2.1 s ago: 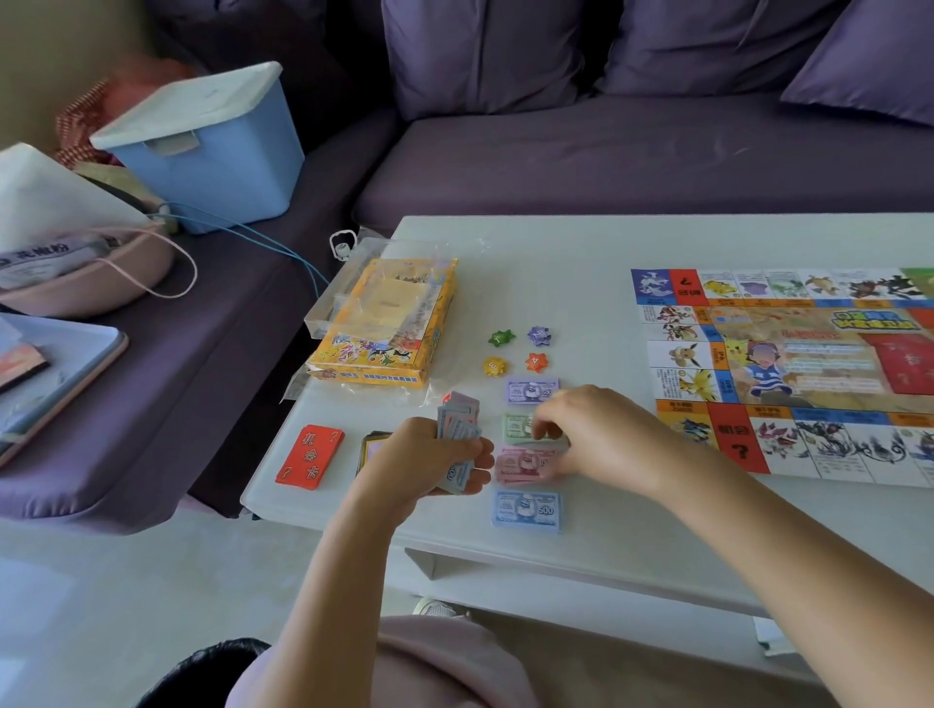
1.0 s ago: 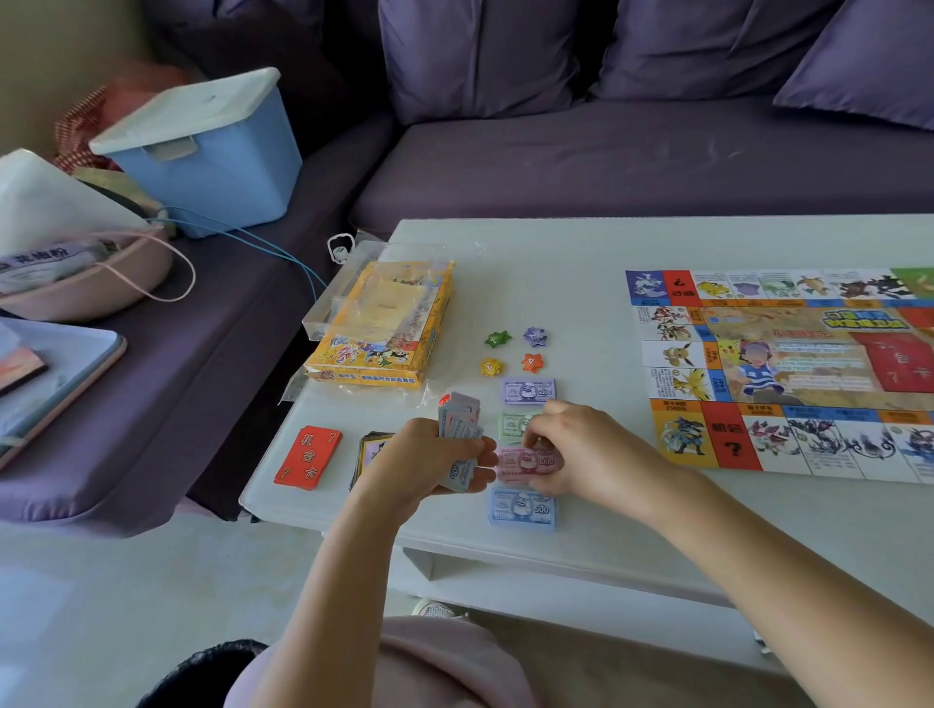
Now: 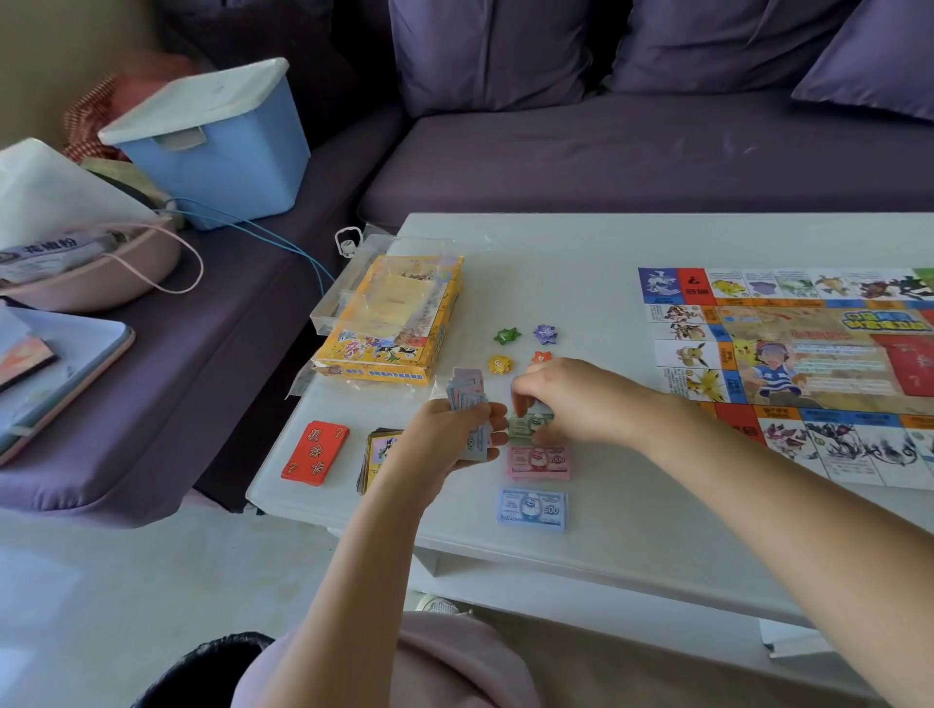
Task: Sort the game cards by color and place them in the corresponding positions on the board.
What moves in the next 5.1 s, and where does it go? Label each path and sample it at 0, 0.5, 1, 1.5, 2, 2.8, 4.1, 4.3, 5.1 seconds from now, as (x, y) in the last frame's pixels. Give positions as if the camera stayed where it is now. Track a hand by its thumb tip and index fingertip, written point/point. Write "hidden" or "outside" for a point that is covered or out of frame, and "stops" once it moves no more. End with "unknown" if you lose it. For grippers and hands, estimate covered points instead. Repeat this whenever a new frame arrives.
bunch of mixed-color play money: (468, 409) (461, 397) (485, 396) (533, 399) (511, 395) (528, 404) (515, 399) (518, 399) (472, 412)
green play banknote: hidden hidden hidden (533, 402) (533, 400) (551, 423) (592, 435) (580, 443) (544, 410)
left hand: (487, 413)/(499, 415) (479, 396)/(495, 399) (513, 383)/(530, 384) (527, 407)/(549, 395) (536, 403)/(533, 382) (543, 406)/(555, 396) (538, 403)/(538, 389) (541, 401)/(541, 389) (476, 405)/(478, 396)
right hand: (531, 433)/(518, 414) (533, 424)/(524, 415) (501, 421)/(523, 403) (563, 404)/(574, 402) (564, 416)/(566, 409) (571, 415)/(574, 419) (579, 412)/(588, 422) (558, 416)/(576, 432) (550, 392)/(552, 390)

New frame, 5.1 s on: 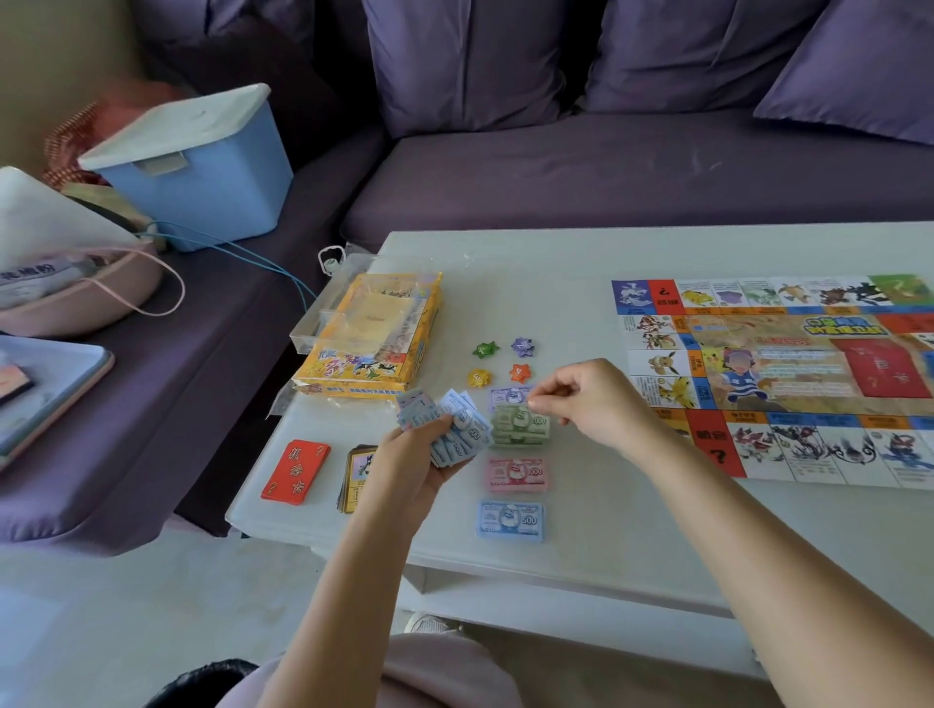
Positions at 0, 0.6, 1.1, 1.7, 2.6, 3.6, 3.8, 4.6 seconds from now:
bunch of mixed-color play money: (450, 426) (457, 427) (461, 429) (448, 420) (478, 415) (473, 423) (474, 423) (439, 492)
few blue play banknotes: (467, 426) (472, 423) (476, 426) (465, 415) (521, 406) (527, 419) (534, 419) (510, 514)
left hand: (453, 419)/(455, 410) (459, 420)/(462, 413) (463, 423)/(465, 416) (451, 409)/(456, 400) (481, 418)/(482, 405) (501, 427)/(496, 420) (501, 426)/(500, 420) (453, 487)/(460, 491)
right hand: (526, 404)/(528, 402) (521, 438)/(523, 430) (518, 447)/(521, 435) (484, 399)/(503, 409) (528, 405)/(520, 406) (529, 423)/(520, 421) (530, 421)/(521, 419) (514, 524)/(517, 512)

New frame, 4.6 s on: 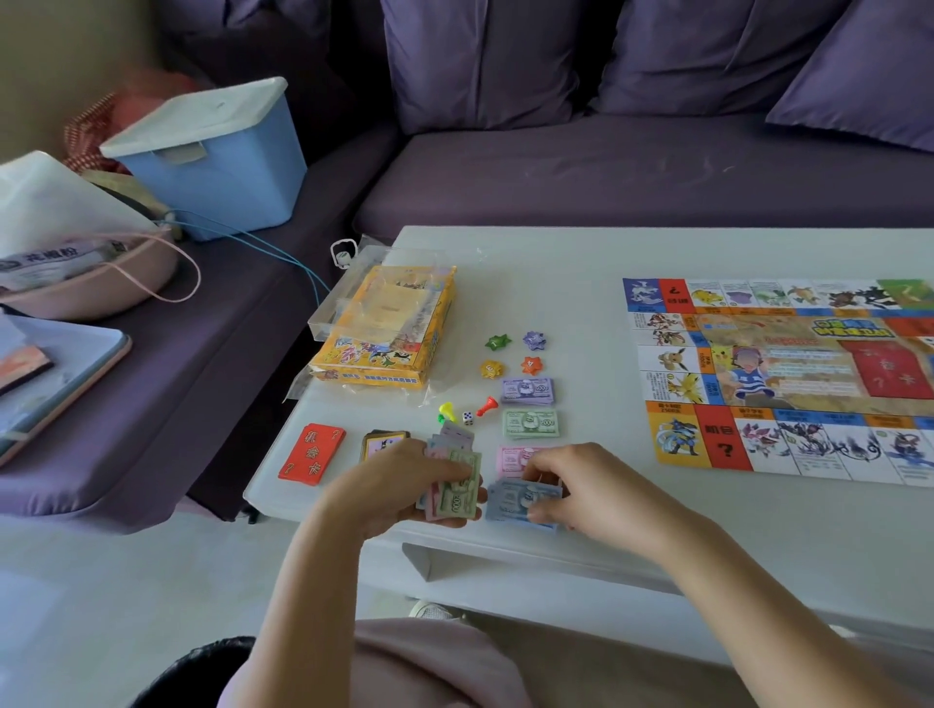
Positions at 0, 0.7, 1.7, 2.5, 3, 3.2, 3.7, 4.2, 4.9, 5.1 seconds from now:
bunch of mixed-color play money: (452, 476) (452, 477) (452, 474) (452, 475) (438, 425) (445, 404) (466, 403) (469, 423) stops
green play banknote: (458, 486) (458, 485) (458, 483) (458, 484) (447, 431) (458, 404) (516, 370) (529, 419) (524, 421) (522, 422)
pink play banknote: hidden hidden hidden hidden hidden hidden (479, 410) (477, 431) (484, 424) (482, 425)
left hand: (467, 471)/(472, 475) (466, 473)/(474, 478) (466, 470)/(473, 475) (467, 468)/(474, 476) (449, 416)/(455, 416) (461, 393)/(466, 397) (470, 396)/(489, 390) (472, 411)/(480, 409) (478, 406)/(493, 406) (474, 404)/(493, 407)
right hand: (525, 508)/(528, 497) (509, 512)/(505, 479) (506, 512)/(495, 494) (547, 531)/(553, 503) (536, 425)/(535, 410) (485, 402)/(497, 393) (527, 368)/(525, 363) (525, 400)/(519, 398) (520, 435)/(513, 414) (522, 429)/(513, 422)

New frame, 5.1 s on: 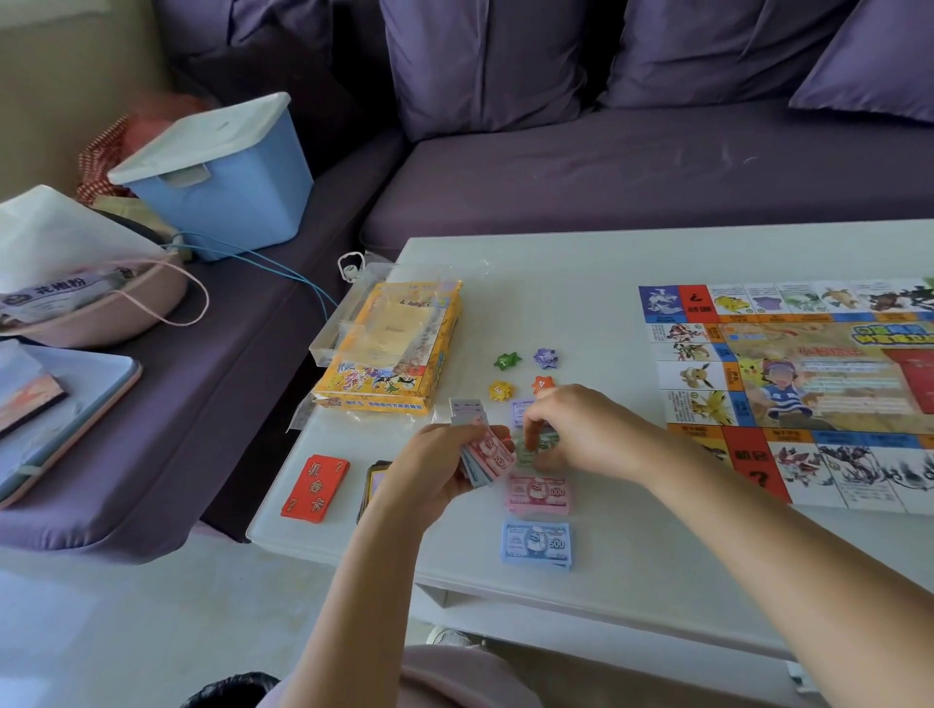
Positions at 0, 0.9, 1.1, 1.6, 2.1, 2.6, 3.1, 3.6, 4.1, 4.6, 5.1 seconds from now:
bunch of mixed-color play money: (482, 447) (480, 437) (475, 467) (477, 479) (480, 480) (480, 480) (479, 461) (547, 445) (544, 434) (491, 448) (465, 509)
pink play banknote: (492, 455) (564, 440) (549, 489) (542, 491) (543, 488) (540, 488) (542, 493) hidden hidden hidden hidden
few blue play banknotes: hidden (488, 446) (481, 478) (483, 488) (486, 489) (486, 489) (488, 472) (564, 445) (596, 444) (592, 475) (537, 538)
purple play banknote: hidden hidden hidden hidden hidden hidden hidden hidden hidden (500, 453) (473, 503)
left hand: (484, 432)/(503, 436) (484, 414)/(495, 423) (478, 444)/(478, 453) (481, 453)/(481, 460) (486, 454)/(490, 463) (486, 454)/(490, 464) (483, 429)/(484, 442) (542, 451)/(568, 440) (583, 442)/(580, 429) (503, 450)/(507, 441) (476, 509)/(475, 513)
right hand: (536, 458)/(525, 450) (565, 430)/(562, 432) (555, 481)/(559, 472) (545, 504)/(547, 470) (543, 499)/(542, 479) (512, 501)/(520, 479) (532, 451)/(538, 461) (573, 444)/(583, 455) (596, 452)/(595, 450) (597, 489)/(605, 482) (537, 543)/(535, 511)

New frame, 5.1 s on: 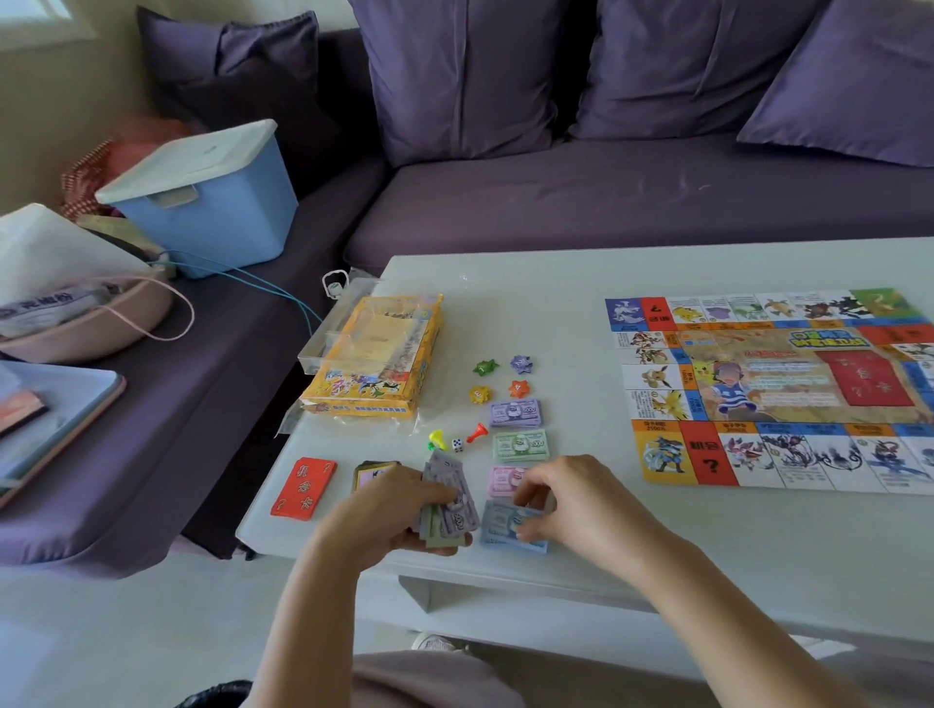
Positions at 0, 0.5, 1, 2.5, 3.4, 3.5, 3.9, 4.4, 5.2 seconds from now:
bunch of mixed-color play money: (447, 501) (452, 507) (456, 478) (461, 410) (462, 400) stops
purple play banknote: (454, 495) (459, 501) (465, 476) (514, 411) stops
left hand: (456, 500)/(456, 505) (460, 505)/(459, 511) (463, 475)/(472, 482) (465, 402)/(470, 396) (458, 388)/(476, 385) stops
right hand: (513, 529)/(511, 501) (509, 538)/(500, 515) (495, 491)/(501, 495) (513, 417)/(505, 406) (504, 423)/(493, 406) (503, 421)/(491, 408) (512, 421)/(491, 408) (521, 393)/(510, 394) (530, 417)/(521, 403)

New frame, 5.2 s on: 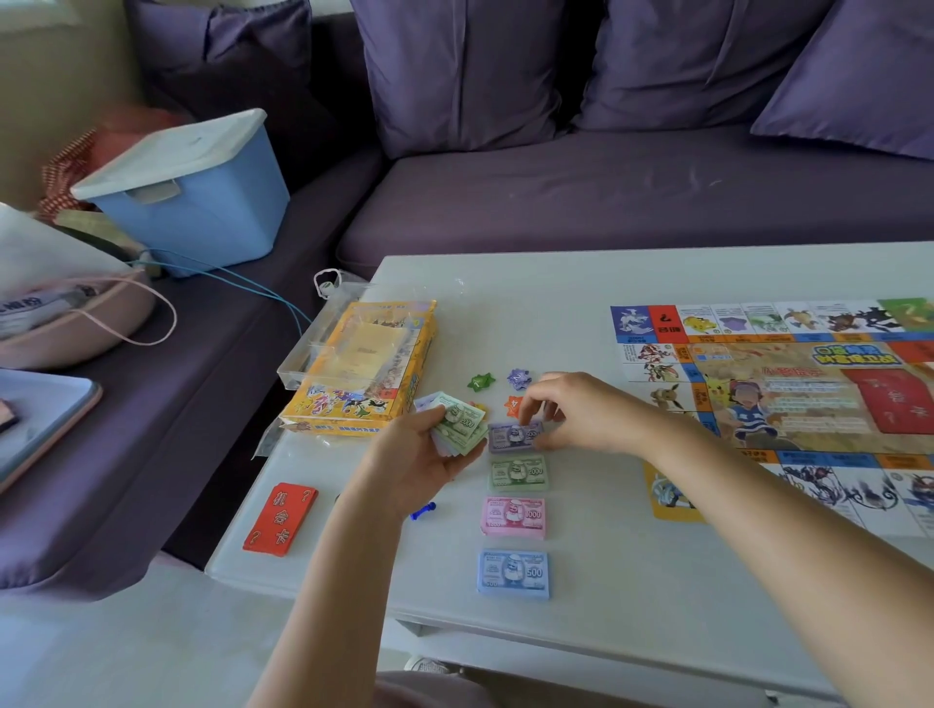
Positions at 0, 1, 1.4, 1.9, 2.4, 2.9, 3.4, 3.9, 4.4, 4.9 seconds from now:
bunch of mixed-color play money: (454, 423) (489, 420) (500, 422) (497, 421) (511, 445) (506, 442) (510, 442) (500, 440) (490, 417) (506, 427)
few green play banknotes: (460, 420) (515, 420) (533, 418) (532, 420) (543, 464) (548, 456) (559, 453) (562, 442) (569, 399) (564, 419)
left hand: (450, 410)/(465, 404) (512, 431)/(512, 417) (504, 432)/(510, 419) (504, 432)/(505, 416) (519, 455)/(520, 442) (527, 467)/(535, 446) (522, 465)/(527, 441) (524, 456)/(530, 438) (517, 426)/(515, 414) (542, 434)/(546, 423)
right hand: (529, 441)/(519, 424) (525, 433)/(528, 433) (543, 427)/(539, 432) (545, 431)/(538, 437) (563, 451)/(582, 468) (547, 449)/(554, 434) (564, 440)/(552, 418) (565, 428)/(562, 429) (570, 418)/(565, 413) (573, 431)/(575, 444)

